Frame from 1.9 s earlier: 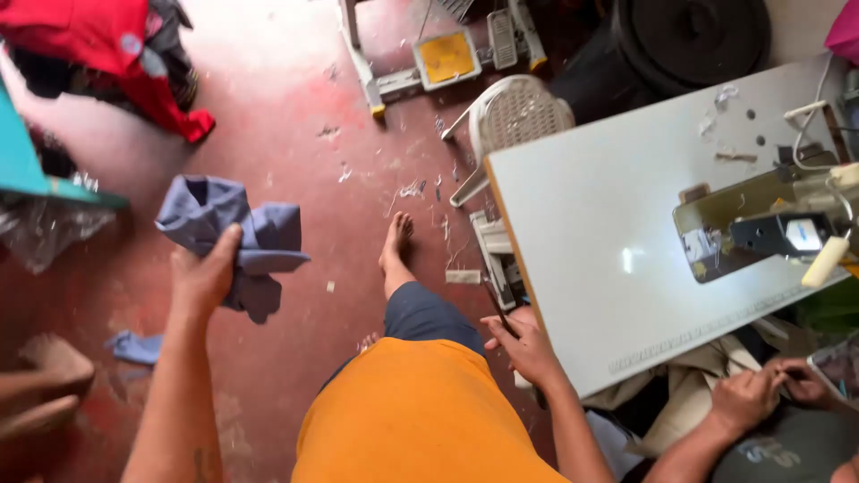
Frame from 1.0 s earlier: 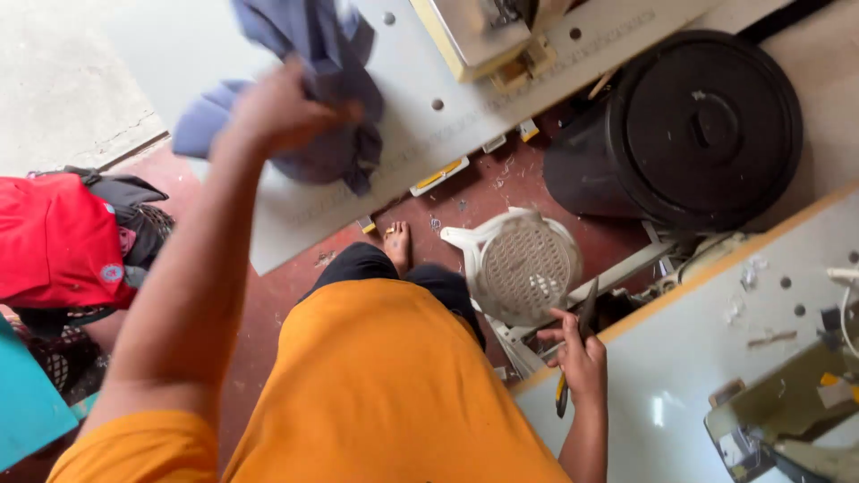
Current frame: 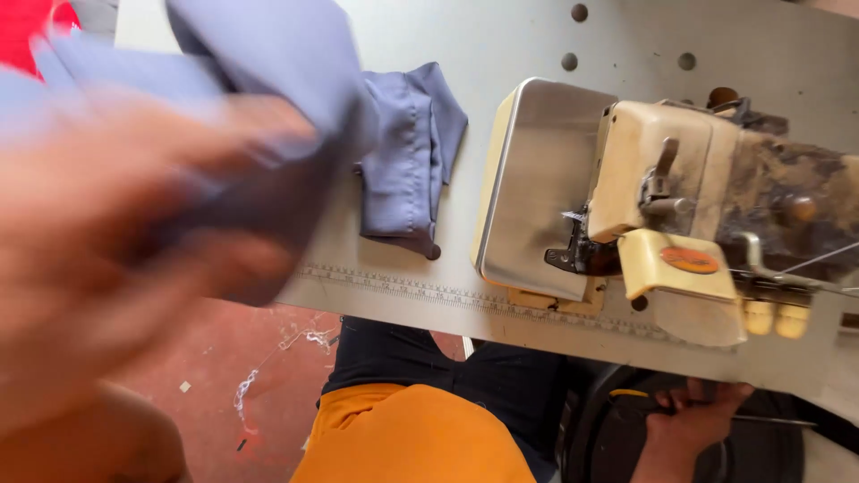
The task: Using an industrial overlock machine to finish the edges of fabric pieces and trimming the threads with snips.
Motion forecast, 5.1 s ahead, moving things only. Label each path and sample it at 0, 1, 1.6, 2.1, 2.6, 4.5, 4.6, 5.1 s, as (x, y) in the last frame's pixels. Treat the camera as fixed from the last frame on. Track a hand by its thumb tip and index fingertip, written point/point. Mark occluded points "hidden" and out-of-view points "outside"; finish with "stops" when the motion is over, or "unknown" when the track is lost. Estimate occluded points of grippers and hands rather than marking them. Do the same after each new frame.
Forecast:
large blue-grey fabric panel: (248, 127) (242, 433) (420, 461) (406, 305) (379, 343) (339, 431) (395, 379) (459, 351)
scissors with yellow-wrapped handle: (705, 409) (679, 474) (571, 474) (574, 355) (471, 381) outside (525, 436) (548, 369)
left hand: (317, 307)/(342, 184) (248, 427)/(259, 425) (472, 467)/(388, 425) (414, 361)/(435, 317) (426, 260)/(415, 262) unknown
right hand: (746, 387)/(719, 377) (668, 436)/(659, 432) (518, 449)/(527, 434) (549, 334)/(551, 360) (450, 365)/(455, 348) (436, 479)/(434, 468) (490, 426)/(479, 395) (510, 361)/(526, 358)

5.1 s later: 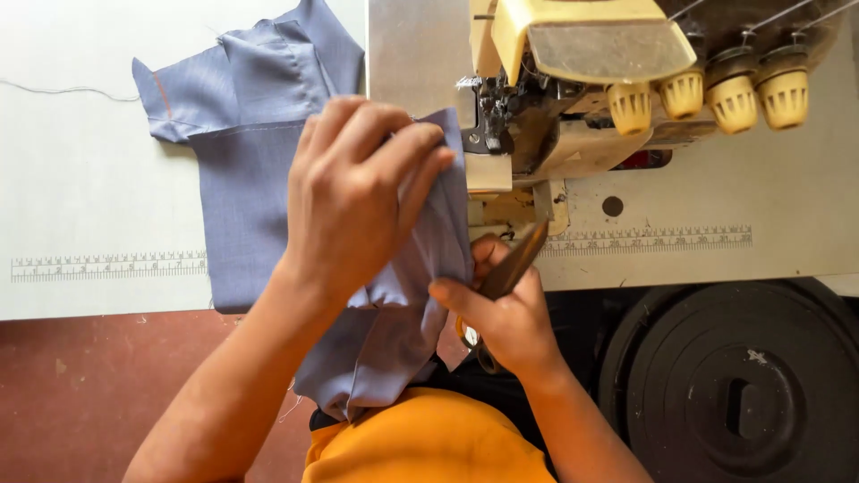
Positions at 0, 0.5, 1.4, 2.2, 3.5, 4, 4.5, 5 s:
large blue-grey fabric panel: (356, 275) (363, 240) (398, 240) (396, 242) (392, 215) (373, 188) (395, 201) (369, 190)
scissors with yellow-wrapped handle: (497, 284) (554, 328) (549, 290) (542, 253) (529, 256) (548, 311) (532, 281) (536, 292)
left hand: (454, 148)/(429, 138) (476, 199)/(492, 145) (468, 166)/(488, 131) (444, 213)/(466, 207) (449, 151)/(453, 121) (462, 210)/(454, 178) (447, 148)/(453, 110) (457, 200)/(450, 167)
right hand: (441, 285)/(468, 282) (497, 304)/(511, 341) (500, 266)/(504, 293) (491, 237)/(487, 255) (474, 256)/(497, 256) (498, 292)/(509, 324) (471, 273)/(490, 282) (484, 272)/(485, 296)

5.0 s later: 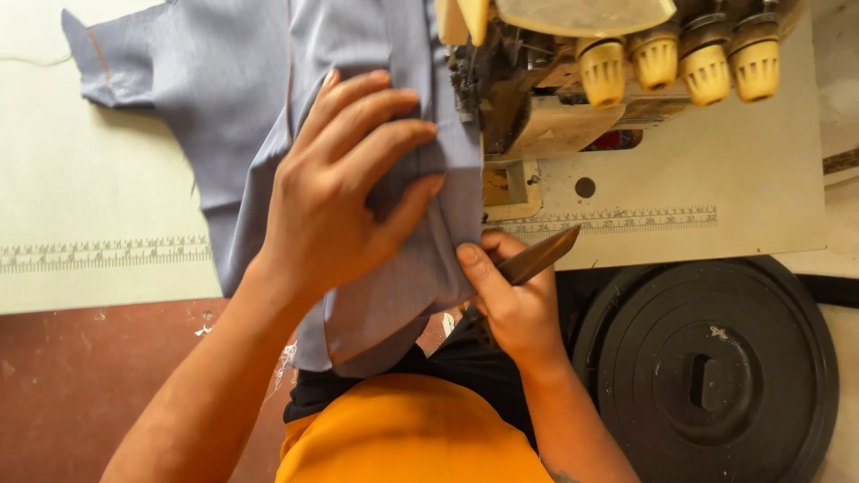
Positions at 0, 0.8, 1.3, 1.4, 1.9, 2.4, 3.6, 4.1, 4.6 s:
large blue-grey fabric panel: (342, 161) (325, 176) (373, 158) (382, 157) (368, 131) (373, 164) (352, 139) (356, 101) (338, 89)
scissors with yellow-wrapped handle: (518, 268) (496, 326) (511, 320) (509, 308) (518, 302) (510, 286) (518, 318) (524, 304) (517, 263)
left hand: (437, 169)/(429, 134) (204, 158)/(139, 80) (449, 145)/(447, 89) (448, 118)/(446, 62) (441, 112)/(443, 71) (419, 60)/(409, 25) (460, 170)/(455, 120) (480, 196)/(467, 155) (466, 165)/(470, 143)
right hand: (465, 248)/(466, 274) (443, 314)/(466, 344) (456, 304)/(481, 332) (455, 290)/(469, 315) (460, 288)/(469, 308) (451, 271)/(464, 297) (462, 296)/(471, 323) (470, 274)/(463, 293) (472, 236)/(458, 248)

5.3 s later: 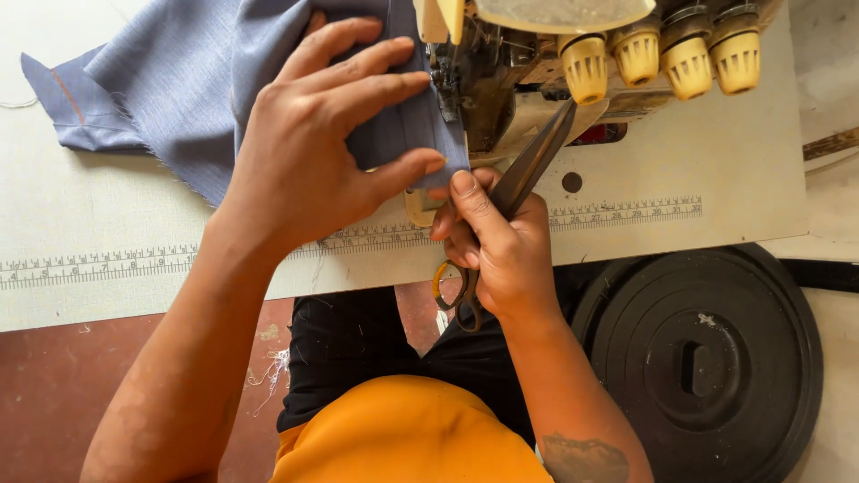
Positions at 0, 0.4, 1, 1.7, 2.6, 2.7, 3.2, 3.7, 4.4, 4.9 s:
large blue-grey fabric panel: (262, 87) (222, 79) (182, 93) (159, 127) (180, 161) (125, 263) (380, 459) (361, 396) (357, 242) (407, 288)
scissors with yellow-wrapped handle: (499, 208) (522, 248) (536, 244) (504, 160) (582, 322) (612, 353) (535, 393) (565, 391) (486, 415) (498, 418)
left hand: (441, 152)/(424, 82) (437, 99)/(414, 16) (343, 100)/(319, 64) (352, 283)/(339, 265) (105, 101)/(91, 137) (244, 456)/(225, 455) (340, 471)/(331, 447) (162, 344)/(158, 349) (415, 100)/(358, 37) (433, 191)/(449, 139)
right hand: (459, 180)/(443, 206) (499, 216)/(459, 223) (532, 249)/(521, 260) (496, 180)/(503, 171) (562, 315)/(546, 298) (577, 362)/(562, 327) (461, 421)/(472, 426) (504, 404)/(512, 404) (449, 424)/(460, 427) (501, 456)/(516, 471)

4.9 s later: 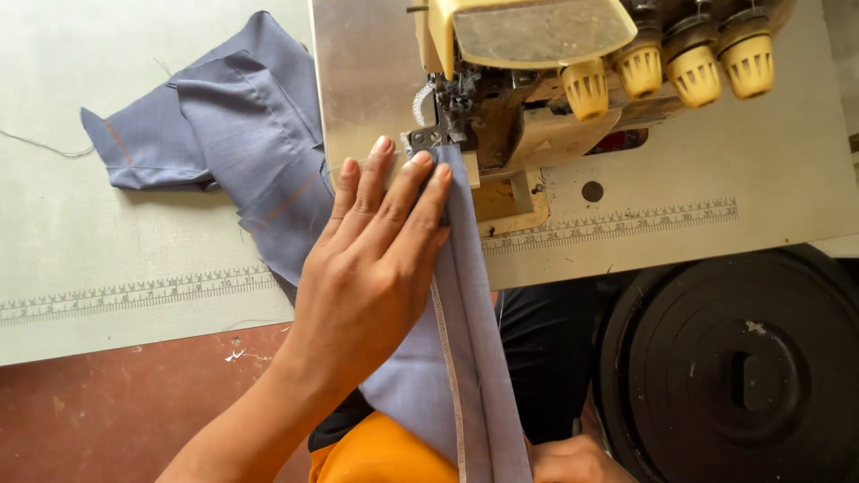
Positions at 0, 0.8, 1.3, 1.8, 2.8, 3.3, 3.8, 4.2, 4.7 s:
large blue-grey fabric panel: (416, 315) (407, 246) (389, 248) (401, 259) (371, 205) (336, 237) (373, 219) (379, 211) (371, 223)
scissors with yellow-wrapped handle: (518, 445) (539, 450) (532, 446) (535, 452) (502, 336) (519, 410) (517, 403) (514, 355) (507, 337)
left hand: (433, 223)/(445, 172) (427, 145)/(424, 99) (302, 221)/(277, 202) (465, 247)/(446, 193) unknown
right hand: outside (487, 453)/(510, 466) (481, 455)/(508, 463) (478, 455)/(500, 461) (461, 335)/(508, 357) (465, 409)/(503, 421) (461, 398)/(506, 417) (461, 351)/(510, 373) (451, 322)/(470, 345)

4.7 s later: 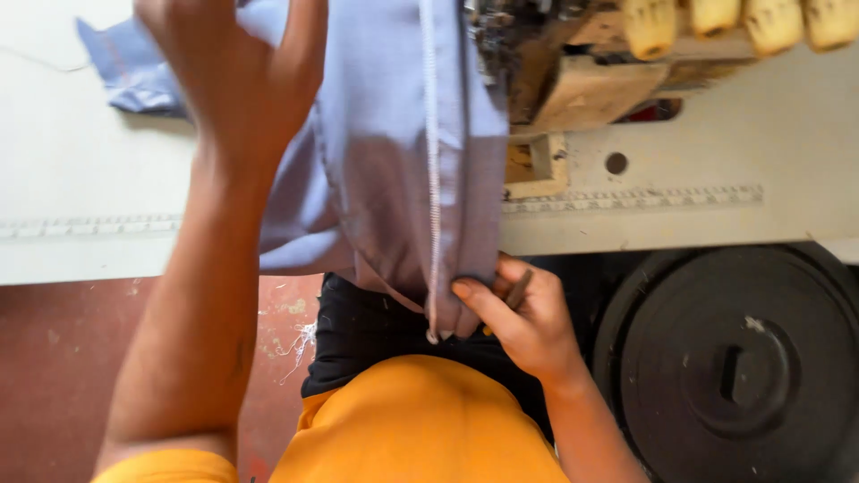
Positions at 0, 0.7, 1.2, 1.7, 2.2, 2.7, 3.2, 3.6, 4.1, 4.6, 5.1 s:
large blue-grey fabric panel: (383, 161) (369, 163) (380, 130) (413, 129) (379, 102) (319, 112) (255, 124) (200, 133) (185, 131) (217, 114) outside
small folded blue-grey fabric: (132, 70) (132, 70) (132, 70) (132, 70) (132, 70) (132, 70) (132, 70) (132, 70) (132, 70) (132, 70) (106, 200)
scissors with yellow-wrapped handle: (510, 298) (511, 343) (514, 305) (521, 271) (527, 242) (520, 212) (546, 236) (602, 137) (587, 156) (583, 252) (595, 273)
left hand: (314, 11)/outside (361, 189)/(341, 125) (462, 99)/(456, 15) (428, 17)/outside (484, 191)/(472, 50) unknown
right hand: (454, 279)/(472, 303) (459, 336)/(478, 350) (461, 294)/(481, 314) (469, 251)/(473, 256) (476, 214)/(469, 235) (485, 164)/(459, 182) (543, 214)/(530, 208) (482, 112)/(521, 90) (542, 129)/(564, 125) (558, 244)/(569, 234) (575, 264)/(575, 257)

